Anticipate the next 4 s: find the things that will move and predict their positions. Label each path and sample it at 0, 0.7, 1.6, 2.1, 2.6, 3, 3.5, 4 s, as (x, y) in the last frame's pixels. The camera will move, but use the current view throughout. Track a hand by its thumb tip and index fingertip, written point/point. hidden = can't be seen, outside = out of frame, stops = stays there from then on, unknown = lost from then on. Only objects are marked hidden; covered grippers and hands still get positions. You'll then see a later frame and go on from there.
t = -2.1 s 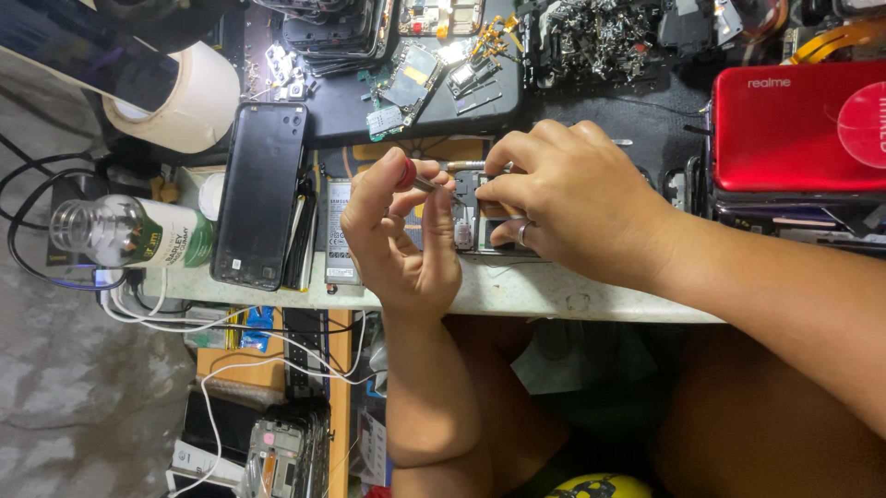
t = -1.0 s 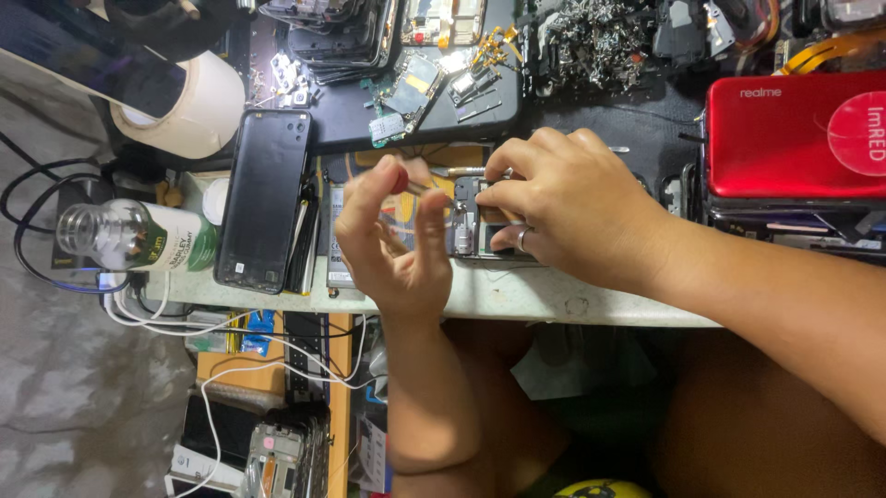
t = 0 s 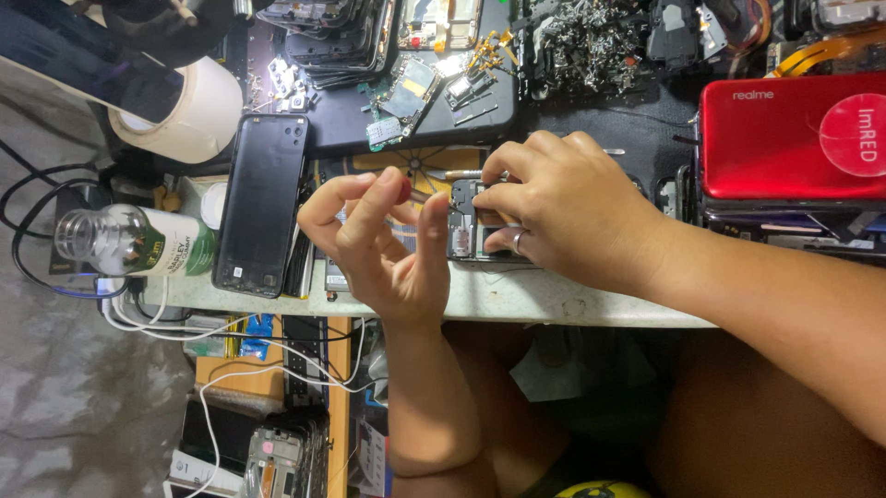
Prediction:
precision screwdriver with red cap: (417, 198) (418, 193) (420, 190) (393, 192) (386, 199) (405, 196) (417, 196) (430, 203)
left hand: (436, 199)/(387, 179) (431, 197)/(391, 172) (436, 193)/(392, 170) (416, 195)/(345, 179) (413, 197)/(339, 188) (429, 202)/(355, 180) (440, 192)/(382, 169) (448, 199)/(398, 175)
right hand: (495, 251)/(487, 213) (491, 248)/(488, 210) (491, 248)/(488, 210) (489, 235)/(487, 205) (492, 213)/(499, 205) (488, 200)/(489, 191) (503, 213)/(490, 203) (500, 216)/(489, 205)

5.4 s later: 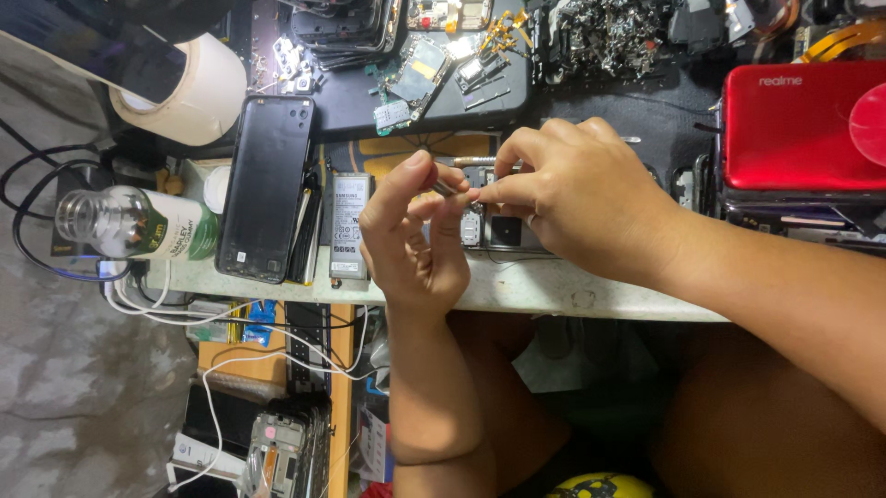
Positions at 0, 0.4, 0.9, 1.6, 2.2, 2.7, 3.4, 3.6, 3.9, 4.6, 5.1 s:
precision screwdriver with red cap: (444, 188) (453, 194) (441, 193) (446, 198) (442, 194) (443, 196) (445, 194) (446, 193) (447, 192) (424, 188) (402, 193)
left hand: (462, 194)/(414, 161) (470, 196)/(424, 168) (470, 191)/(405, 168) (478, 193)/(419, 174) (464, 192)/(419, 169) (464, 191)/(414, 171) (461, 193)/(416, 171) (456, 191)/(422, 166) (455, 188)/(421, 166) (455, 185)/(389, 162) (436, 189)/(360, 176)

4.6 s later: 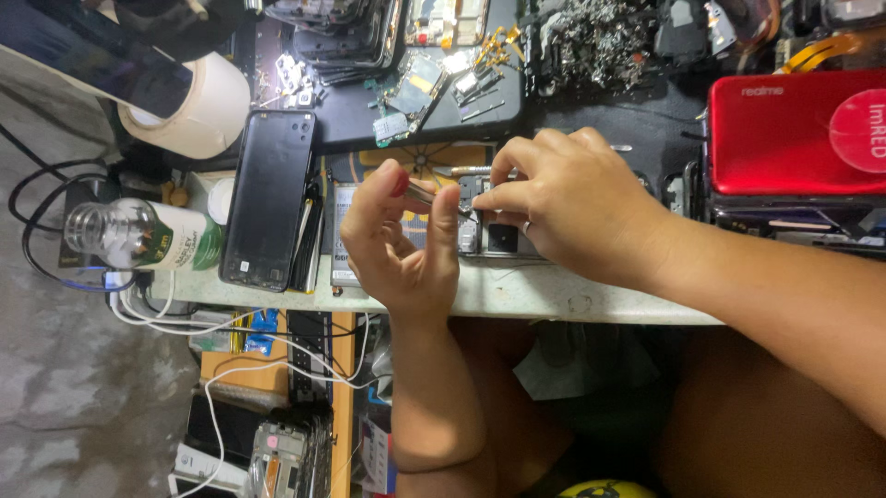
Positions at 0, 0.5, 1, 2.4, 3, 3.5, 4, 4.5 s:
precision screwdriver with red cap: (421, 195) (400, 200) (416, 194) (414, 206) (412, 216) (410, 219) (405, 215) (386, 209)
left hand: (451, 191)/(386, 170) (433, 195)/(359, 183) (446, 191)/(381, 173) (453, 208)/(366, 197) (452, 218)/(360, 207) (445, 229)/(356, 209) (434, 222)/(349, 205) (414, 205)/(348, 200)
right hand: (507, 216)/(483, 211) (506, 218)/(485, 212) (506, 218)/(482, 212) (484, 217)/(487, 210) (495, 220)/(472, 212) (491, 230)/(477, 218) (486, 226)/(470, 214) (500, 267)/(462, 193)

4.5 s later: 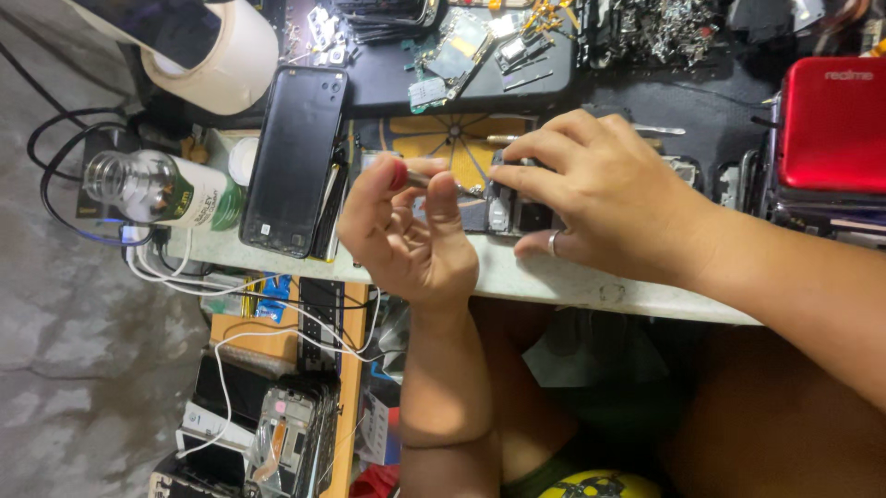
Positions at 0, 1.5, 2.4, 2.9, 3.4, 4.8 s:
precision screwdriver with red cap: (421, 183) (466, 175) (457, 178) (461, 182) (472, 183) (466, 175)
left hand: (450, 181)/(382, 170) (482, 176)/(441, 151) (480, 176)/(427, 158) (486, 184)/(429, 168) (496, 177)/(443, 152) (474, 175)/(438, 149)

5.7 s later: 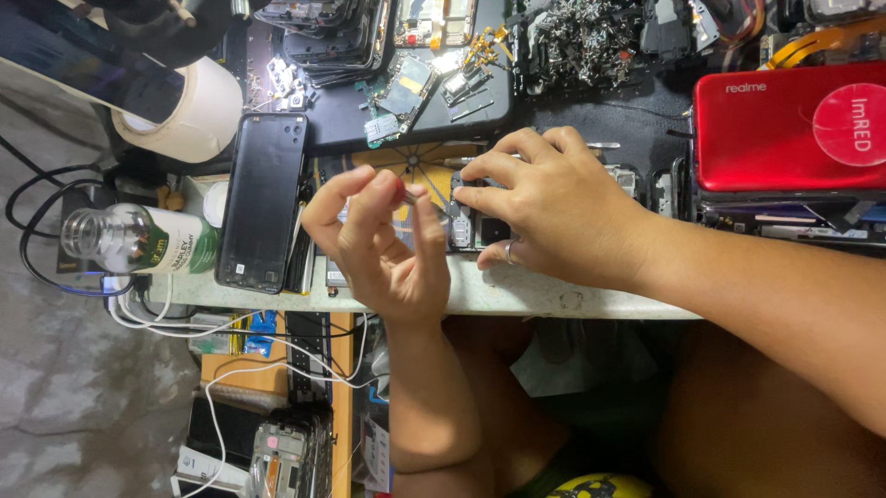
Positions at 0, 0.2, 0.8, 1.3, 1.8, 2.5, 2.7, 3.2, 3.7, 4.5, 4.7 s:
precision screwdriver with red cap: (410, 199) (411, 201) (412, 200) (415, 201) (413, 198) (383, 198) (366, 196) (363, 200) (375, 206) (392, 202) (390, 203)
left hand: (421, 195)/(380, 180) (419, 206)/(380, 185) (427, 198)/(383, 184) (428, 196)/(385, 181) (427, 196)/(385, 180) (413, 190)/(345, 181) (397, 194)/(322, 190) (396, 198)/(318, 193) (405, 200)/(319, 201) (426, 201)/(341, 195) (419, 200)/(340, 196)
right hand: (489, 267)/(464, 195) (489, 267)/(464, 195) (488, 266)/(462, 193) (489, 267)/(464, 194) (488, 266)/(462, 193) (493, 263)/(462, 192) (488, 267)/(459, 192) (477, 246)/(464, 198) (473, 221)/(479, 205) (469, 232)/(477, 210) (475, 258)/(469, 209)

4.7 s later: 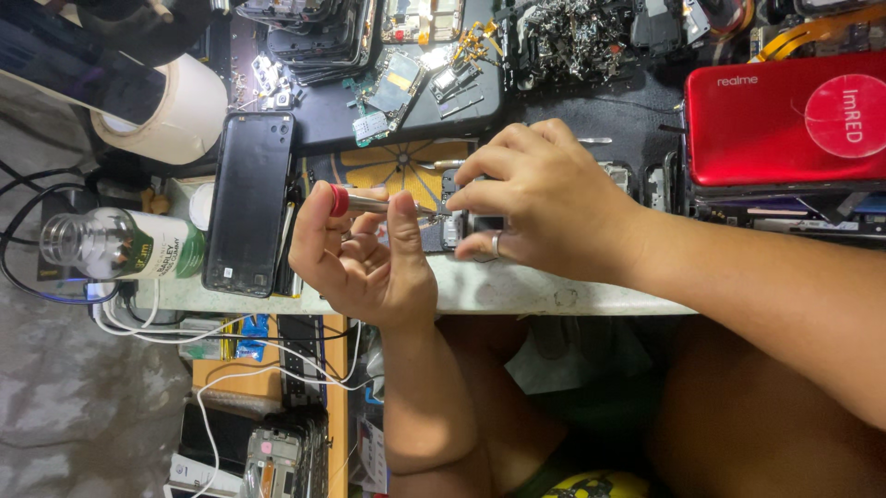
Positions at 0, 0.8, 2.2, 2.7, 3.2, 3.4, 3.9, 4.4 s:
precision screwdriver with red cap: (377, 206) (363, 209) (396, 213) stops
left hand: (406, 202)/(325, 200) (390, 206)/(321, 201) (421, 214)/(362, 202) (415, 213)/(352, 201) (415, 220)/(366, 197) (425, 210)/(353, 208) (410, 212)/(354, 196) (400, 211)/(358, 196)
right hand: (465, 260)/(458, 210) (476, 247)/(461, 179) (479, 249)/(462, 179) (478, 251)/(461, 181) (477, 249)/(462, 179) (480, 250)/(463, 180) (480, 245)/(454, 210) (478, 248)/(453, 208)

